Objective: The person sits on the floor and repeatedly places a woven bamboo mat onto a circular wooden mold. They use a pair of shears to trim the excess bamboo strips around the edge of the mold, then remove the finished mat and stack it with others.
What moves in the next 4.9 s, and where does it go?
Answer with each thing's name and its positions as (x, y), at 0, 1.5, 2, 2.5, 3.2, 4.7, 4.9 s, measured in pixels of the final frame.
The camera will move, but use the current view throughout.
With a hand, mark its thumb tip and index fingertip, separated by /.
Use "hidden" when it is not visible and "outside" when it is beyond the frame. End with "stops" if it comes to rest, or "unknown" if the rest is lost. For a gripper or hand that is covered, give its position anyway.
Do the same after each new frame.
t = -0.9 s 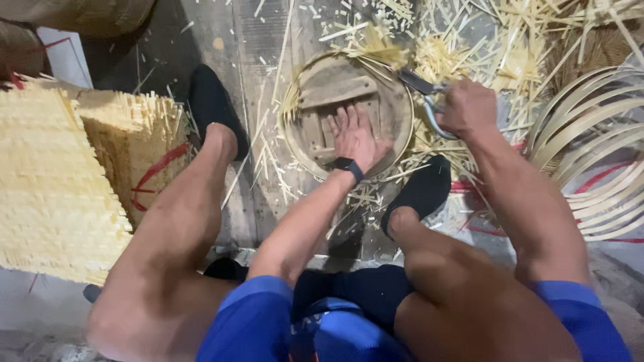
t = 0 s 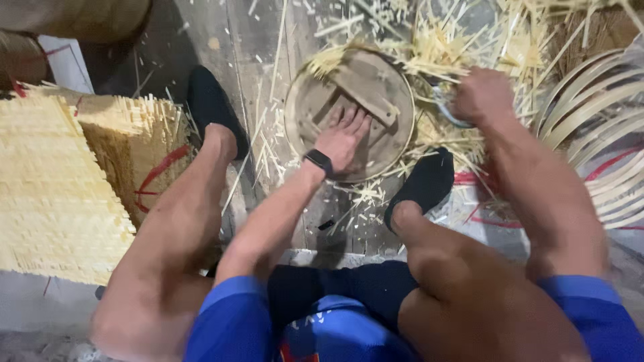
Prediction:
metal shears: (443, 93) (449, 107) (443, 95) (428, 79) (532, 61) (477, 79) (477, 79)
clump of bamboo trimmings: (443, 50) (443, 50) (443, 50) (441, 45) (476, 21) (556, 7) (556, 7)
left hand: (367, 165)/(370, 114) (362, 161)/(377, 105) (346, 175)/(377, 125) (350, 172)/(378, 127) (360, 162)/(374, 127) (294, 86)/(288, 91) (295, 93)/(289, 97)
right hand: (449, 97)/(465, 93) (441, 106)/(466, 109) (451, 102)/(464, 104) (438, 88)/(455, 90) (530, 62)/(536, 61) (409, 137)/(410, 136) (413, 130)/(415, 129)

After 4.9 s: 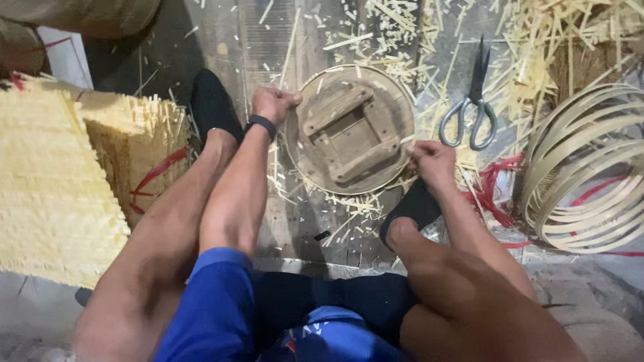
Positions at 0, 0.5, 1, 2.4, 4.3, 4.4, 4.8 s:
round wooden mold: (349, 130) (367, 120) (362, 118) (381, 93) (356, 86) stops
round rimmed woven bamboo mat: (349, 131) (367, 121) (362, 119) (352, 84) outside hidden hidden
left hand: (299, 99)/(292, 102) (310, 104)/(305, 103) (258, 103)/(262, 102) (323, 144)/(317, 121) outside outside (75, 34)/outside
right hand: (412, 143)/(414, 143) (425, 143)/(426, 139) (479, 125)/(475, 128) (364, 125)/(370, 113) (401, 164)/(404, 162) stops

